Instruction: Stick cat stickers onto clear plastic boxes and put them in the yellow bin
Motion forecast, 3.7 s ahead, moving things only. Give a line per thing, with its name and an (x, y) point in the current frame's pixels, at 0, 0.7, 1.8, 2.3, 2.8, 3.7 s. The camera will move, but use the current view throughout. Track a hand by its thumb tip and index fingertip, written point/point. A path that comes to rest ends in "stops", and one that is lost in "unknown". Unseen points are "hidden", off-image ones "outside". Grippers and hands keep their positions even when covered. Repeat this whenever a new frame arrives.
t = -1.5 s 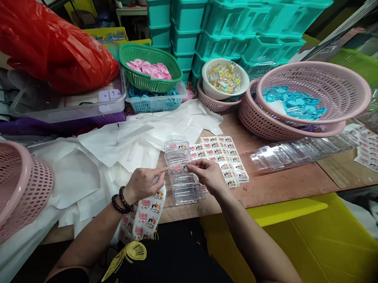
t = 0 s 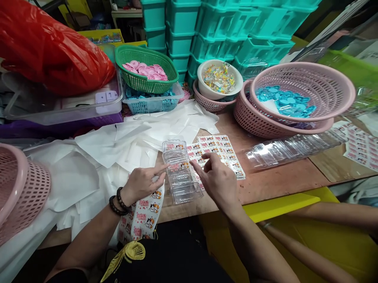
cat sticker sheet: (143, 215) (156, 220) (174, 235) (148, 239) (147, 197) (142, 238)
cat sticker: hidden hidden hidden hidden (178, 227) (182, 195)
left hand: (162, 172)/(170, 164) (157, 208)/(156, 200) (157, 224)/(157, 218) (152, 209)/(151, 214) (129, 181)/(133, 183) (153, 204)/(171, 204)
right hand: (186, 162)/(197, 158) (167, 202)/(170, 199) (157, 228)/(168, 224) (161, 213)/(154, 213) (198, 237)/(193, 238) (188, 189)/(196, 190)

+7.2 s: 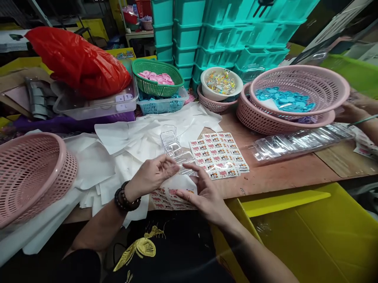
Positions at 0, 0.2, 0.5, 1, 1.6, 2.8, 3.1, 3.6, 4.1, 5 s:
cat sticker sheet: (172, 194) (180, 192) (176, 202) (175, 195) (175, 197) (175, 208) (176, 207) (177, 209) (180, 207) (182, 206)
left hand: (181, 173)/(171, 166) (180, 201)/(175, 165) (173, 196)/(173, 190) (179, 191)/(173, 192) (178, 194)/(173, 192) (170, 187)/(173, 190) (170, 186)/(174, 189) (172, 187)/(174, 192) (173, 186)/(176, 190) (182, 178)/(181, 185)
right hand: (180, 189)/(185, 162) (188, 188)/(196, 158) (188, 195)/(188, 173) (188, 195)/(190, 185) (192, 190)/(191, 189) (187, 164)/(193, 167) (186, 165)/(192, 166) (186, 164)/(192, 166) (187, 180)/(189, 170) (192, 183)/(184, 181)

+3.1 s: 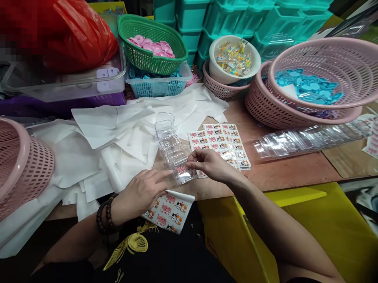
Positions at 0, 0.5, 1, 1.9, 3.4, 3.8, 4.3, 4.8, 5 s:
cat sticker sheet: (169, 211) (170, 212) (172, 212) (175, 214) (186, 191) (184, 194) (173, 191) (184, 178) (185, 178)
row of clear plastic boxes: (174, 149) (174, 149) (174, 149) (174, 149) (174, 149) (174, 149) (178, 148) (179, 133) (179, 133)
left hand: (163, 187)/(167, 190) (165, 187)/(167, 191) (166, 188)/(169, 192) (177, 183)/(176, 186) (178, 185)/(179, 184) (175, 187)/(176, 186) (163, 183)/(165, 183) (186, 160)/(184, 158) (184, 157)/(181, 159)
right hand: (182, 164)/(190, 165) (182, 163)/(189, 164) (183, 184)/(186, 172) (188, 186)/(179, 184) (180, 148)/(185, 151) (181, 146)/(189, 135) (177, 132)/(180, 127) (186, 125)/(185, 109) (191, 127)/(183, 111)

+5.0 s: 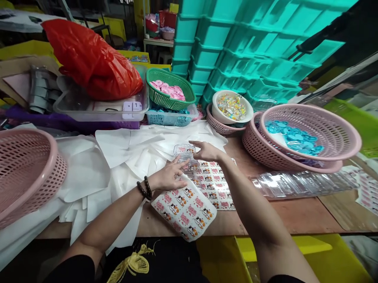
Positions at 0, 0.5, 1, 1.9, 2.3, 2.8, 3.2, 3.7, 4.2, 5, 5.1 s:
cat sticker sheet: (186, 208) (185, 208) (184, 208) (177, 199) (177, 201) (180, 198) (180, 202) (181, 204) (180, 204) (180, 182) (178, 182)
row of clear plastic boxes: (187, 161) (187, 161) (187, 161) (187, 161) (187, 161) (187, 161) (187, 161) (187, 161) (187, 161) (188, 171) (190, 168)
cat sticker: hidden hidden hidden hidden hidden (203, 163) (187, 160) (186, 159) (185, 160) hidden hidden
left hand: (187, 186)/(183, 187) (183, 185)/(180, 186) (184, 184)/(183, 186) (181, 190)/(161, 191) (181, 192)/(169, 195) (176, 187)/(171, 188) (179, 186)/(174, 186) (178, 186)/(176, 187) (179, 185)/(175, 186) (178, 169)/(170, 169) (175, 173)/(166, 172)
right hand: (195, 158)/(188, 142) (201, 160)/(186, 142) (201, 158)/(184, 142) (195, 189)/(197, 188) (195, 188)/(191, 189) (206, 164)/(208, 167) (187, 156)/(194, 159) (184, 155)/(191, 159) (187, 159)/(189, 161) (183, 142)/(192, 141) (183, 143)/(193, 135)

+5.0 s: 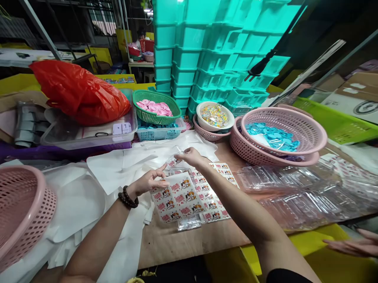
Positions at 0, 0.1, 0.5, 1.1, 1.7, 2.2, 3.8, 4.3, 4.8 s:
cat sticker sheet: (176, 198) (174, 199) (168, 210) (182, 206) (175, 207) (176, 197) (187, 184) (184, 182) (135, 242)
left hand: (171, 186)/(164, 186) (169, 190)/(161, 189) (162, 202)/(158, 199) (174, 196)/(169, 192) (178, 192)/(180, 193) (178, 184)/(180, 184) (181, 173)/(181, 169) (177, 172)/(174, 153) (137, 221)/(154, 214)
right hand: (175, 155)/(183, 152) (175, 156)/(183, 147) (165, 155)/(169, 151) (182, 200)/(182, 193) (184, 192)/(175, 191) (187, 196)/(179, 197) (174, 153)/(180, 151) (180, 162)/(173, 145) (180, 165)/(181, 150)

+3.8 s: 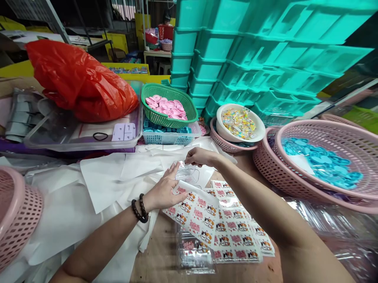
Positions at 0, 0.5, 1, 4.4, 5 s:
cat sticker sheet: (194, 211) (190, 210) outside hidden outside
left hand: (187, 196)/(188, 188) (183, 197)/(182, 167) (123, 263)/(146, 254) outside unknown
right hand: (182, 165)/(189, 163) (187, 178)/(181, 155) (187, 183)/(190, 162) unknown

